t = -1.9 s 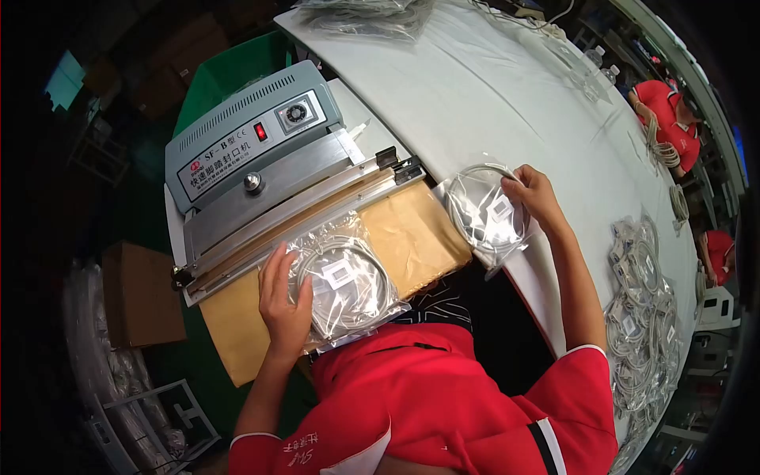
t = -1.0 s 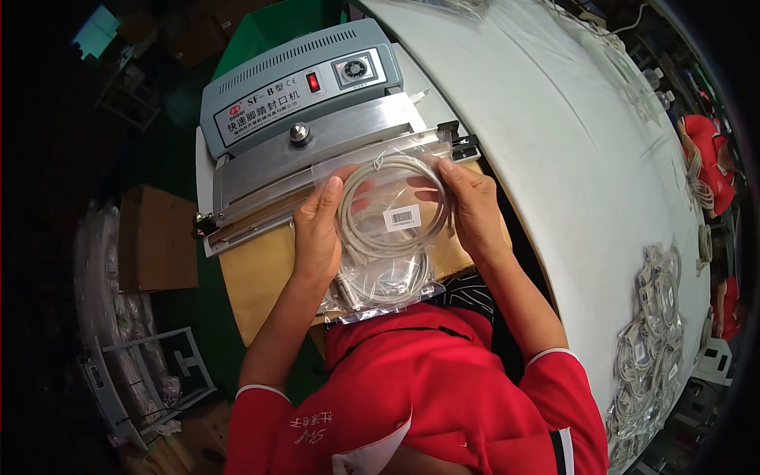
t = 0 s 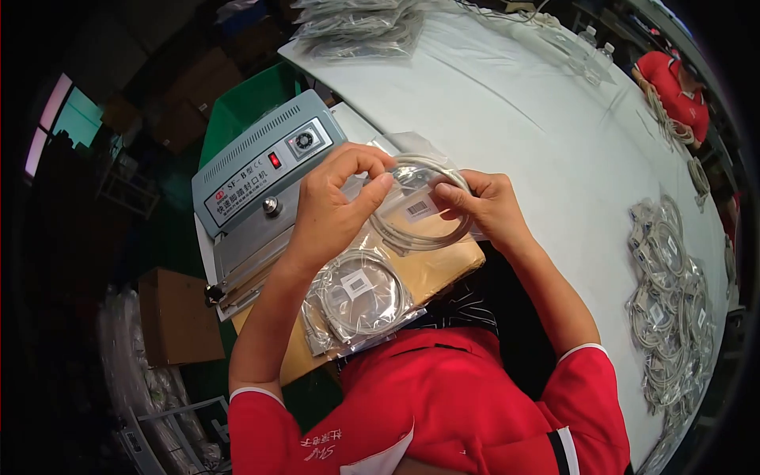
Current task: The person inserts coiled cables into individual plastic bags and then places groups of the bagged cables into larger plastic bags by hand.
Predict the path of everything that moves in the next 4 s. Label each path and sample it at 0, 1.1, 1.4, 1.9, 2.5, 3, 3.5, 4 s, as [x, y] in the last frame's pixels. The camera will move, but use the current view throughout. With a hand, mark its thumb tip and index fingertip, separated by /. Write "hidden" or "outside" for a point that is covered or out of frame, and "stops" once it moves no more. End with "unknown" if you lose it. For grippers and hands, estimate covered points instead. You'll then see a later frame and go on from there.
coiled grey cable: [420, 202] [542, 196] [553, 189] [630, 186] [586, 206] stops
small clear bag with barcode label: [418, 196] [551, 192] [563, 185] [678, 224] [585, 300] [577, 357] [564, 440] [506, 433]
left hand: [393, 180]/[390, 170] [504, 151]/[502, 161] [517, 183]/[514, 195] [536, 240]/[537, 248] [541, 276]/[534, 276] [589, 338]/[592, 339] [575, 420]/[595, 418] [598, 401]/[614, 408]
right hand: [440, 186]/[434, 186] [587, 215]/[583, 210] [604, 207]/[600, 204] [690, 199]/[688, 192] [636, 271]/[632, 262] [583, 379]/[593, 363] [565, 442]/[570, 437] [494, 442]/[510, 434]

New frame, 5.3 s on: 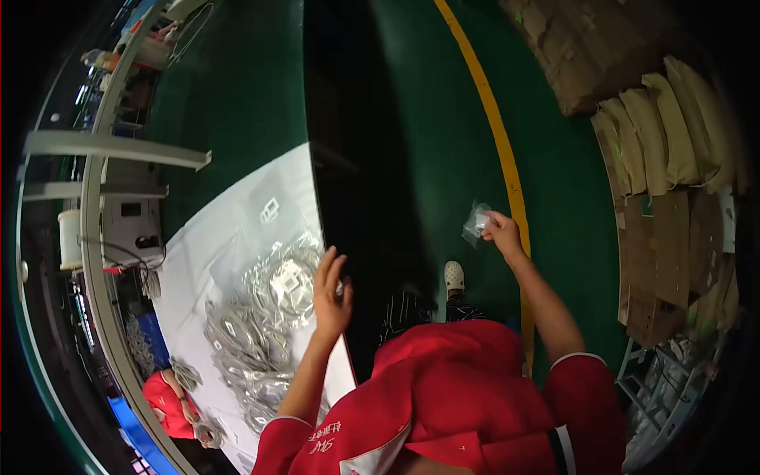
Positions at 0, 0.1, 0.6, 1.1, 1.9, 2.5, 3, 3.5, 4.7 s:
small clear bag with barcode label: [477, 223] [472, 200] [382, 88] hidden hidden hidden hidden hidden hidden
small clear bag with barcode label: [268, 216] [268, 216] [268, 216] [268, 216] [268, 216] hidden hidden hidden [301, 156]
left hand: [345, 282]/[342, 256] [322, 232]/[316, 205] [310, 116]/[288, 101] [305, 110]/[287, 98] [457, 253]/[451, 257] [400, 424]/[395, 423] outside outside outside
right hand: [486, 224]/[483, 213] [482, 203]/[479, 193] [387, 84]/[386, 83] [332, 91]/[333, 99] [389, 219]/[393, 227] [315, 449]/[318, 451] [259, 463]/[259, 463] outside [311, 167]/[316, 159]

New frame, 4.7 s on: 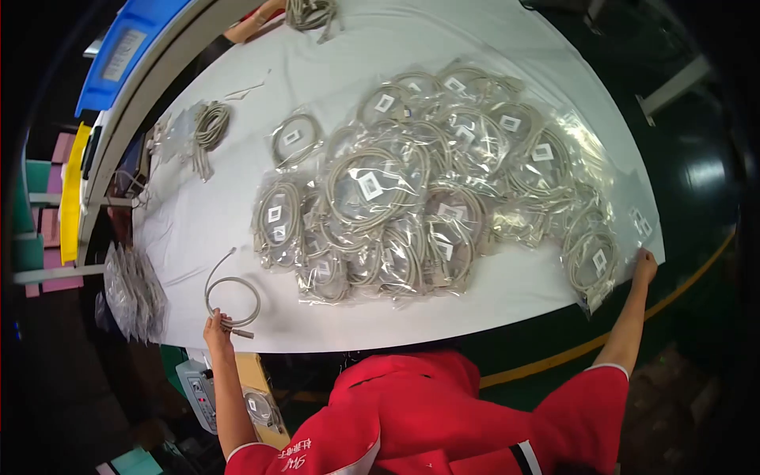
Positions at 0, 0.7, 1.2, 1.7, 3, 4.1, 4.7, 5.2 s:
coiled grey cable: [233, 302] [201, 316] [182, 320] [255, 309] [277, 334] [289, 334] [274, 307] [238, 283]
small clear bag with barcode label: [635, 220] [323, 203] [278, 252] [278, 252] [278, 252] [249, 269] [253, 302] [248, 304]
small stack of bagged cables: [261, 410] [261, 410] [261, 410] [261, 410] [260, 391] [281, 249] stops
left hand: [216, 310]/[218, 311] [189, 318]/[193, 314] [186, 334]/[180, 326] [247, 337]/[247, 326] [258, 399]/[261, 398] [217, 282]/[224, 277] [232, 320]/[238, 314] [216, 304]/[217, 291]
right hand: [641, 249]/[641, 248] [241, 257]/[244, 231] [229, 307]/[238, 295] [251, 301]/[254, 277] [281, 346]/[255, 318] [298, 352]/[280, 316] [277, 329]/[255, 295] [245, 298]/[221, 274]

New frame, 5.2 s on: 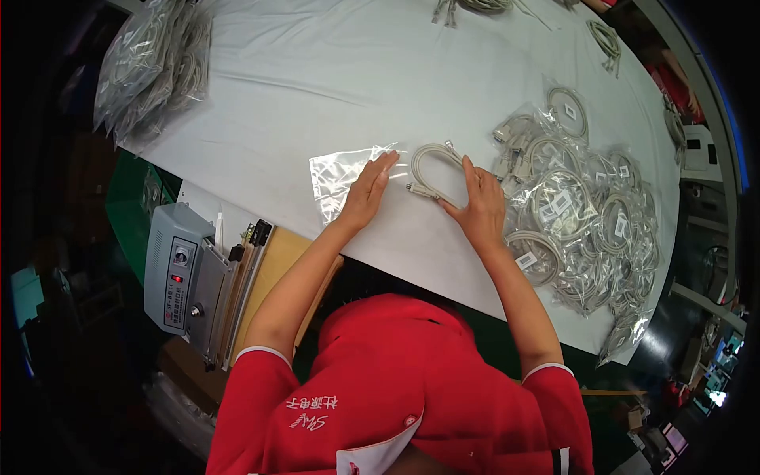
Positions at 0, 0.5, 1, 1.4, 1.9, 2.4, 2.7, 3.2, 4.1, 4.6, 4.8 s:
coiled grey cable: [438, 173] [406, 205] [386, 213] [362, 226] [376, 193] [373, 199] [365, 201] [313, 249] [276, 334] [290, 338] [292, 335]
small clear bag with barcode label: [356, 185] [355, 207] [357, 224] [359, 226] [375, 197] [379, 203] [376, 204] [319, 237] [281, 324] [294, 328] [295, 324]
left hand: [390, 175]/[395, 156] [410, 193]/[411, 168] [381, 179]/[376, 179] [386, 179]/[383, 180] [354, 160]/[353, 154] [357, 167]/[358, 167] [354, 167]/[356, 167] [279, 232]/[283, 227] [242, 332]/[252, 313] [272, 340]/[280, 331] [277, 335]/[280, 327]
right hand: [448, 202]/[468, 159] [410, 227]/[401, 188] [397, 228]/[398, 214] [395, 211]/[394, 207] [408, 305]/[404, 301] [382, 326]/[387, 325] [369, 321]/[375, 317] [345, 310]/[337, 300] [266, 305]/[266, 306] stops

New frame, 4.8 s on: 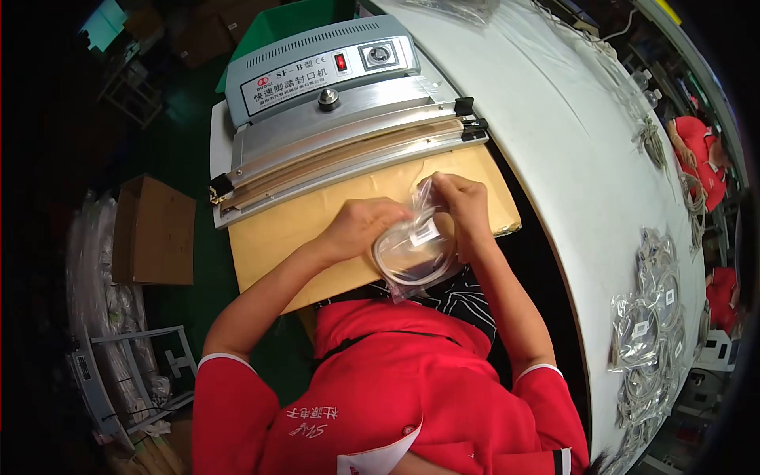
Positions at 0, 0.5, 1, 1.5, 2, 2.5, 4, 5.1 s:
coiled grey cable: [416, 249] [400, 196] [402, 196] [414, 209] [411, 204] [399, 204] [386, 215] [375, 203]
small clear bag with barcode label: [417, 246] [401, 191] [403, 194] [412, 197] [413, 197] [399, 198] [384, 211] [375, 200]
left hand: [405, 227]/[407, 228] [361, 162]/[376, 162] [407, 138]/[409, 127] [377, 130]/[384, 141] [345, 132]/[365, 129] [351, 169]/[367, 165] [332, 176]/[346, 176] [312, 175]/[323, 180]
right hand: [435, 177]/[427, 186] [475, 134]/[454, 136] [437, 194]/[432, 190] [449, 198]/[440, 197] [464, 172]/[447, 172] [471, 153]/[448, 151] [422, 156]/[409, 162] [415, 148]/[405, 156]

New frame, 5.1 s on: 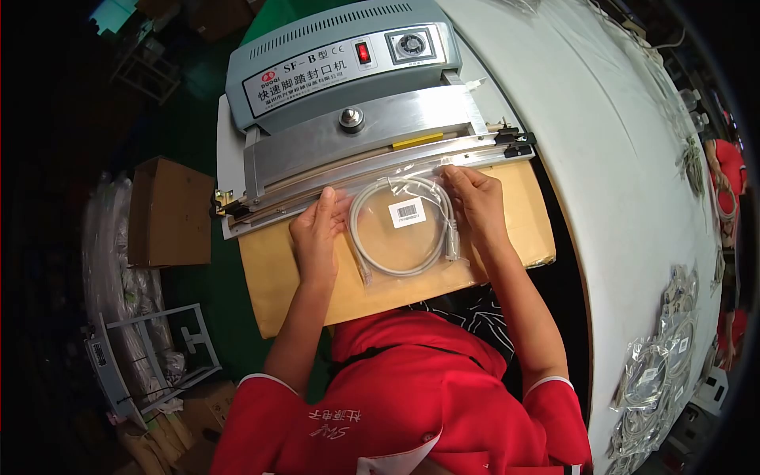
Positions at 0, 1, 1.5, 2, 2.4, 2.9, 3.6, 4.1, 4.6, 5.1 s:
coiled grey cable: [400, 226] [401, 225] [401, 224] [472, 245] [639, 299] [649, 295] stops
small clear bag with barcode label: [400, 222] [401, 224] [401, 220] [472, 233] [644, 293] [650, 293] stops
left hand: [328, 193]/[342, 195] [338, 200]/[355, 198] [346, 188]/[362, 187] [437, 213]/[464, 208] [634, 287]/[627, 268] [622, 249]/[623, 254] unknown
right hand: [451, 167]/[438, 174] [479, 210]/[472, 201] [472, 212]/[466, 201] [506, 297]/[502, 261] [645, 361]/[649, 341] [645, 329]/[661, 313] [671, 336]/[671, 326] [665, 339]/[661, 331] [669, 326]/[665, 317] [701, 296]/[687, 281]

